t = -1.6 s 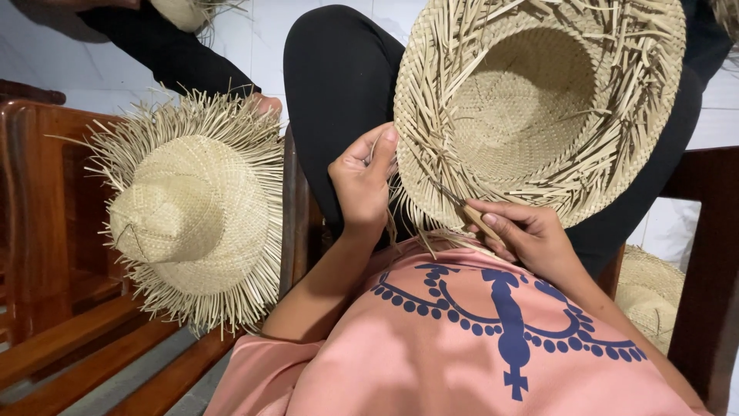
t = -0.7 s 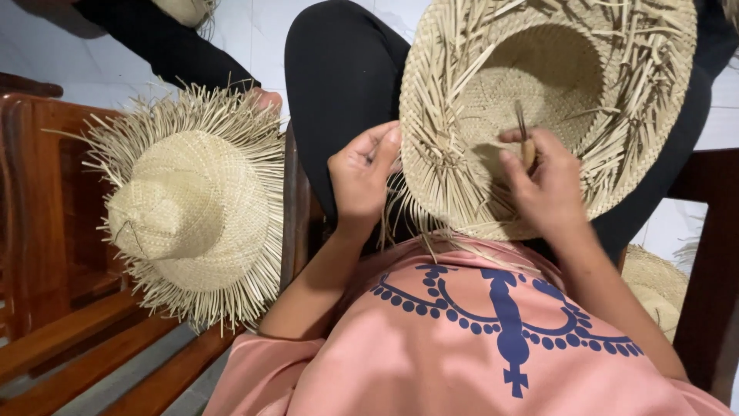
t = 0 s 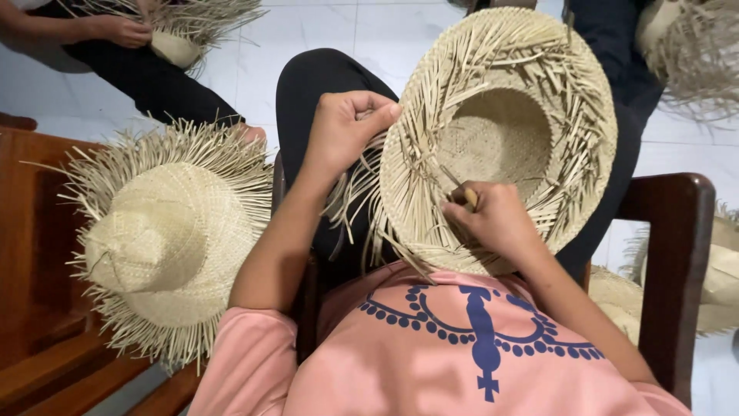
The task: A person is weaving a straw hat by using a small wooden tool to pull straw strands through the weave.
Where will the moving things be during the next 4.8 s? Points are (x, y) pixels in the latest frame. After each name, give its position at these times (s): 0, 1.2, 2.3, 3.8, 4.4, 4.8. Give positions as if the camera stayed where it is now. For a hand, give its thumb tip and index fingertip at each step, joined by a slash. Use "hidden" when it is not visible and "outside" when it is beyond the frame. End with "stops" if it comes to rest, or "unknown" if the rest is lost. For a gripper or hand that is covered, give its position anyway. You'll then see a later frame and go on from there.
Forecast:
straw hat with woven rim: (499, 141) (501, 150) (502, 125) stops
wooden-handled weaving tool: (462, 190) (452, 206) (458, 161) (425, 187) (422, 183) (419, 182)
left hand: (397, 108)/(399, 105) (432, 61)/(424, 74) (391, 158)/(392, 148) (386, 151)/(391, 148) (390, 155)/(394, 147) (391, 154)/(395, 144)
right hand: (444, 216)/(453, 209) (436, 212)/(468, 229) (424, 178)/(438, 174) (438, 209)/(432, 181) (435, 207)/(431, 175) (429, 204)/(424, 173)

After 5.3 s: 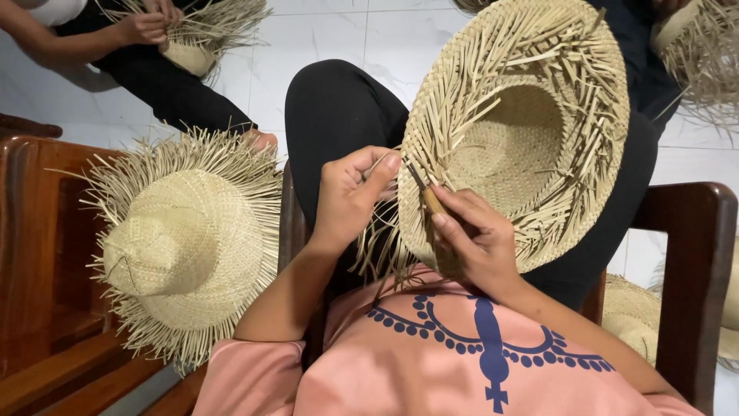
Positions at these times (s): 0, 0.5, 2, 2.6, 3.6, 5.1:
wooden-handled weaving tool: (427, 194) (431, 184) (433, 186) (434, 185) (418, 192) (452, 241)
left hand: (394, 159)/(405, 161) (407, 169)/(412, 169) (402, 151)/(406, 146) (400, 138)/(410, 137) (393, 164)/(393, 158) (387, 163)/(386, 153)
right hand: (438, 215)/(434, 188) (440, 204)/(446, 178) (448, 202)/(445, 188) (431, 202)/(443, 176) (416, 209)/(423, 193) (469, 252)/(453, 230)

